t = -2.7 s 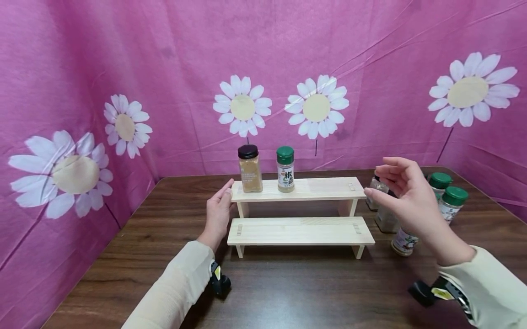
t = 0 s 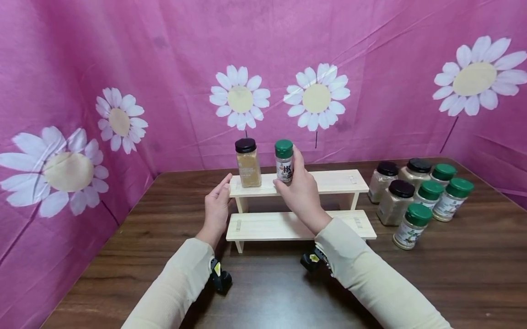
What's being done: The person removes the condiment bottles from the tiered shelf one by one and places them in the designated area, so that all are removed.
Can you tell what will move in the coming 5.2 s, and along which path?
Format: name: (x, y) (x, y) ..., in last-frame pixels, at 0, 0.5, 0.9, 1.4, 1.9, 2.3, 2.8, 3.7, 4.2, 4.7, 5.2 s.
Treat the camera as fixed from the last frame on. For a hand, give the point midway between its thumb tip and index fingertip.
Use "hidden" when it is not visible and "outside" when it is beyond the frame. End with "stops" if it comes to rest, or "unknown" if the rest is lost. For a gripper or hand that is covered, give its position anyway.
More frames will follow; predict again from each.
green-capped spice bottle with white label: (284, 163) (285, 163) (285, 164) (290, 166) (301, 167) (308, 170) (320, 174) (339, 179) (367, 180) (401, 184) (436, 187)
right hand: (288, 163) (289, 163) (290, 164) (294, 166) (306, 166) (313, 169) (325, 173) (346, 179) (374, 181) (408, 182) (442, 186)

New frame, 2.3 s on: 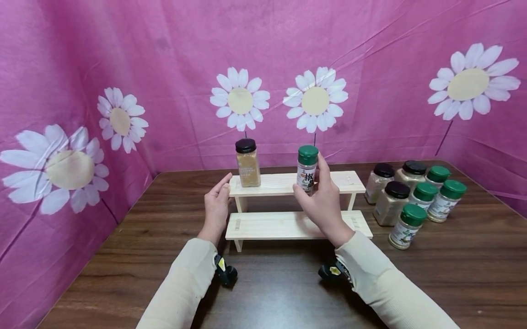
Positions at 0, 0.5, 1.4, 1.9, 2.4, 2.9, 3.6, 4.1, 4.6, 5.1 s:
green-capped spice bottle with white label: (307, 170) (318, 174) (337, 179) (364, 181) (396, 185) (430, 188) (466, 195) (451, 206) (440, 218) (436, 224)
right hand: (312, 169) (323, 173) (344, 179) (370, 181) (404, 182) (436, 186) (468, 195) (449, 211) (439, 225) (434, 232)

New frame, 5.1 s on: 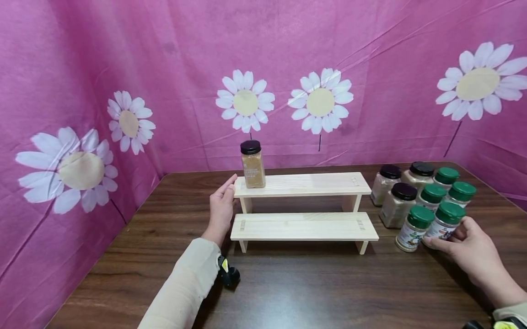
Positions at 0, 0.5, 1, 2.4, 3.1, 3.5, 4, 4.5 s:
right hand: (442, 234) (439, 233) (468, 199) (350, 146) (299, 152) (277, 160) (269, 167) (257, 166)

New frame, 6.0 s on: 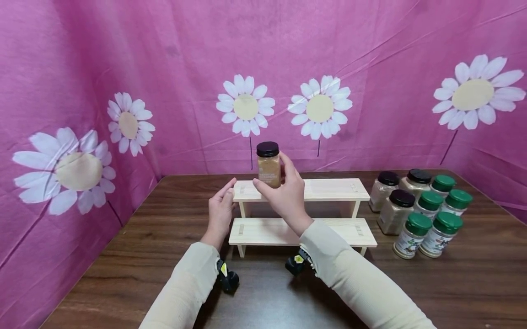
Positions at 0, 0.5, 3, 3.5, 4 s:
black-lidded square jar of yellow-brown spice: (269, 166) (291, 168) hidden hidden hidden
right hand: (270, 166) (293, 168) unknown

